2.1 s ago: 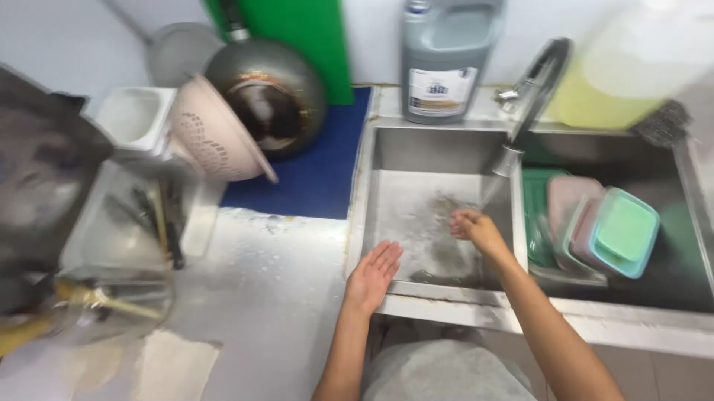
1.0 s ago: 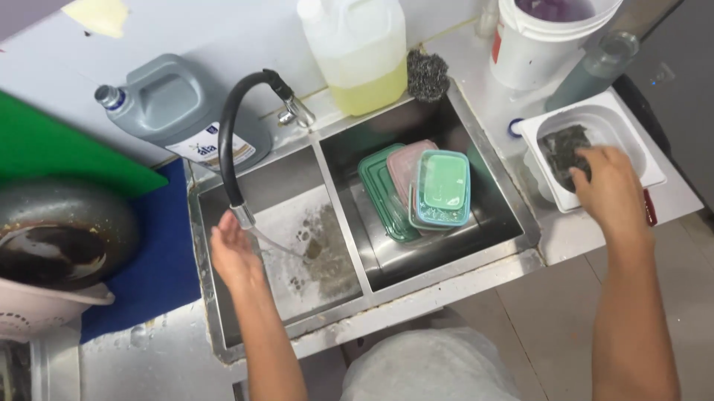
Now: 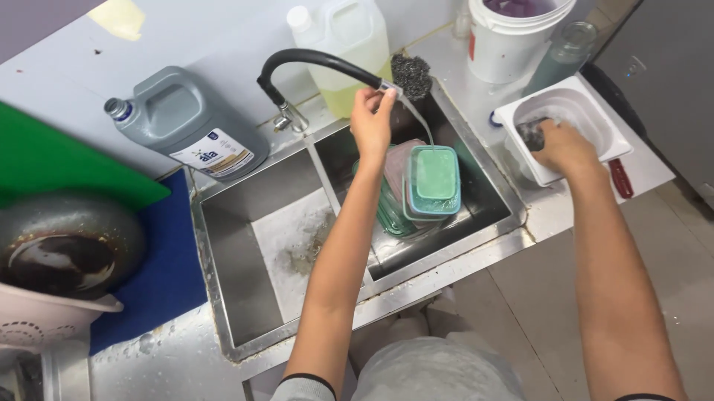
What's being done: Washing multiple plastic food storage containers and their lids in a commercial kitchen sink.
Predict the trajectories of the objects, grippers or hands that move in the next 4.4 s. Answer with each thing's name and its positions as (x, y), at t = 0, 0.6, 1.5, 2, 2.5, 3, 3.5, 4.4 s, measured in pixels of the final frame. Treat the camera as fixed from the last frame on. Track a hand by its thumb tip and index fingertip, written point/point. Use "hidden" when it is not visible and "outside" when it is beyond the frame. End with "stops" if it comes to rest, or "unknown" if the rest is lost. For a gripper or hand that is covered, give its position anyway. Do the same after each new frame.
black flexible faucet spout: (321, 59) (314, 81) stops
dark scouring sponge: (533, 135) (533, 141) (387, 194) (398, 201) (401, 233) (363, 198) (378, 231) (439, 198)
small clear plastic lid: hidden hidden (376, 206) (371, 210) (368, 212) (357, 210) (384, 207) (393, 201)
left hand: (391, 95)/(381, 95) (389, 153)/(387, 149) (376, 210)/(375, 201) (347, 215)/(348, 204) (346, 201)/(341, 186) (331, 200)/(365, 194) (364, 199)/(372, 194) (368, 188)/(372, 180)
right hand: (526, 155)/(544, 129) (537, 161)/(548, 131) (386, 203)/(375, 185) (391, 200)/(384, 184) (409, 227)/(388, 216) (360, 200)/(353, 182) (389, 229)/(368, 227) (444, 203)/(437, 183)

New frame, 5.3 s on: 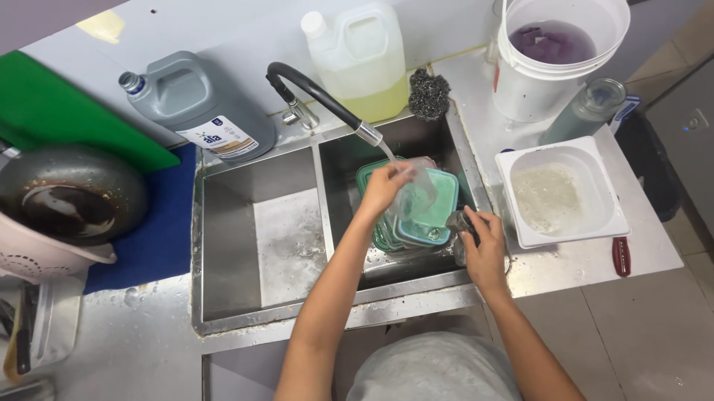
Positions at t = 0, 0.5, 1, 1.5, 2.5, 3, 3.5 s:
small clear plastic lid: (415, 187) (414, 190) (414, 192) (434, 172) (412, 185) (416, 191) (418, 193)
left hand: (407, 168)/(411, 166) (389, 188)/(400, 185) (395, 177)/(392, 168) (426, 149)/(432, 150) (397, 175)/(403, 177) (387, 187)/(390, 185) (394, 169)/(405, 168)

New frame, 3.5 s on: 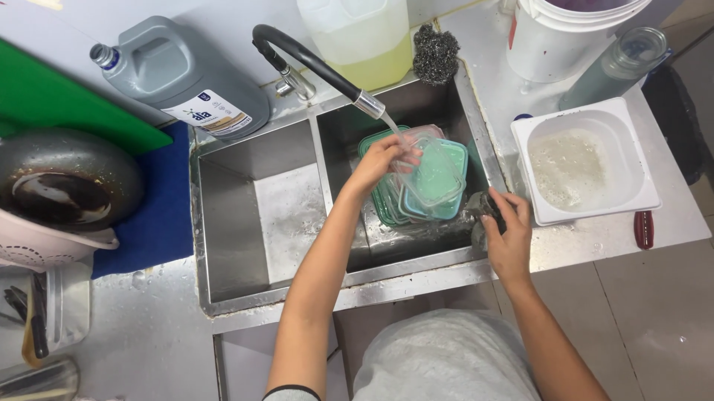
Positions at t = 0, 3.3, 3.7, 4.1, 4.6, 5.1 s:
dark scouring sponge: (482, 214) hidden hidden (462, 199) (508, 227) (496, 227)
small clear plastic lid: (427, 173) (149, 155) (154, 144) stops
mint green plastic container: (440, 174) (440, 174) (440, 174) (440, 174) (450, 161) (438, 162)
left hand: (401, 147)/(413, 146) (175, 160)/(174, 160) (189, 160)/(170, 154) (258, 137)/(261, 133) (452, 194)/(454, 188) (415, 150)/(425, 148)

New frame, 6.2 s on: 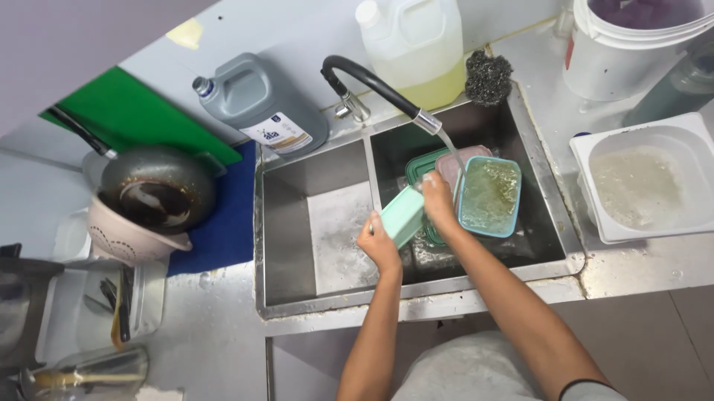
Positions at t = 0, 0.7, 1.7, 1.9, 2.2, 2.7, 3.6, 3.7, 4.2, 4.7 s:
dark scouring sponge: (427, 182) (415, 181) (424, 173) (470, 183) (505, 194) (478, 190) (392, 211) (393, 219) (457, 217) (458, 204)
mint green plastic container: (402, 216) (407, 217) (413, 211) (427, 202) (450, 176) (454, 190) (434, 203) (423, 202) (416, 227) (425, 229)
left hand: (377, 213)/(386, 218) (373, 210)/(386, 207) (399, 205)/(409, 205) (407, 195)/(420, 193) (421, 175)/(443, 165) (430, 176)/(447, 183) (392, 193)/(407, 193) (391, 193)/(410, 198) (382, 207)/(400, 214) (401, 224)/(421, 213)
right hand: (422, 183)/(418, 183) (419, 178)/(420, 169) (422, 175)/(418, 179) (470, 182)/(463, 181) (508, 188)/(505, 178) (473, 191)/(479, 170) (387, 222)/(387, 215) (401, 241)/(395, 234) (455, 216)/(455, 210) (453, 217)/(456, 205)

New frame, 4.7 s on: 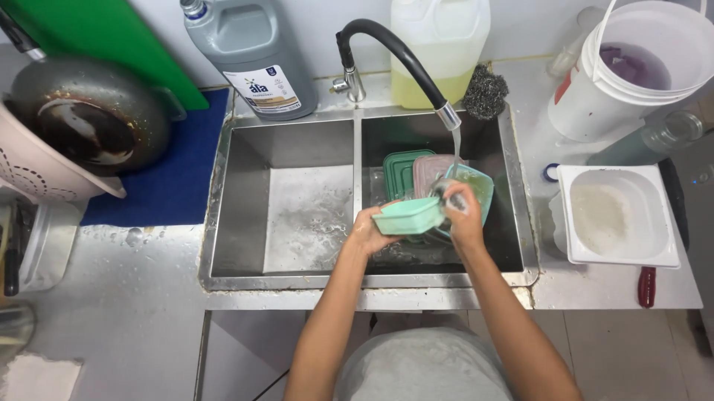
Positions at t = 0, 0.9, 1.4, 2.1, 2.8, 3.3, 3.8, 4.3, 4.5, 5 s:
dark scouring sponge: (448, 197) (421, 229) (402, 211) (415, 200) (425, 195) (406, 213) (614, 219) (599, 224) stops
mint green plastic container: (408, 216) (395, 208) (416, 207) (412, 229) (409, 199) (414, 194) (466, 182) (446, 165) (425, 169) (448, 178)
left hand: (383, 207)/(403, 200) (380, 223)/(373, 200) (387, 208)/(382, 196) (395, 198)/(400, 193) (386, 183)/(388, 172) (381, 189)/(387, 181) (433, 172)/(448, 170) (462, 168)/(447, 148) (446, 192)/(444, 168) (472, 155)/(464, 159)
right hand: (441, 208)/(447, 197) (412, 247)/(414, 224) (394, 209)/(399, 205) (436, 229)/(433, 222) (423, 225)/(422, 207) (416, 233)/(404, 208) (609, 235)/(637, 208) (458, 162)/(443, 166) (445, 154)/(438, 159) (479, 164)/(465, 165)

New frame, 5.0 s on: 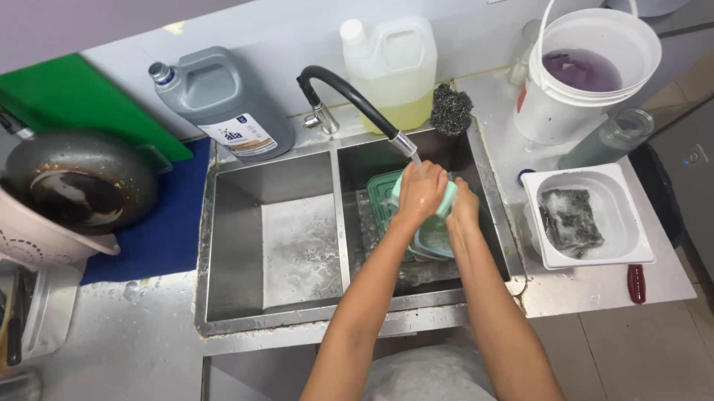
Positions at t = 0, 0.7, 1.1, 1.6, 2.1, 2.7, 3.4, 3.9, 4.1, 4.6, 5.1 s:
mint green plastic container: (430, 195) (414, 197) (411, 206) (431, 202) (421, 205) (426, 202) (420, 211) (373, 210) (334, 196) (291, 228) (198, 200)
left hand: (445, 172)/(439, 176) (393, 183)/(395, 190) (387, 205)/(404, 198) (415, 179)/(412, 173) (406, 195)/(417, 185) (396, 207)/(406, 202) (385, 214)/(389, 196) (310, 253)/(336, 231) (278, 261)/(309, 237) (243, 278)/(270, 251) (280, 280)/(265, 268)
right hand: (459, 176)/(446, 179) (431, 187)/(412, 178) (424, 195)/(424, 166) (446, 211)/(448, 190) (428, 198)/(430, 180) (449, 188)/(446, 177) (459, 217)/(455, 212) (387, 227)/(395, 191) (364, 203)/(355, 196) (305, 224)/(303, 223) (189, 181)/(197, 169)

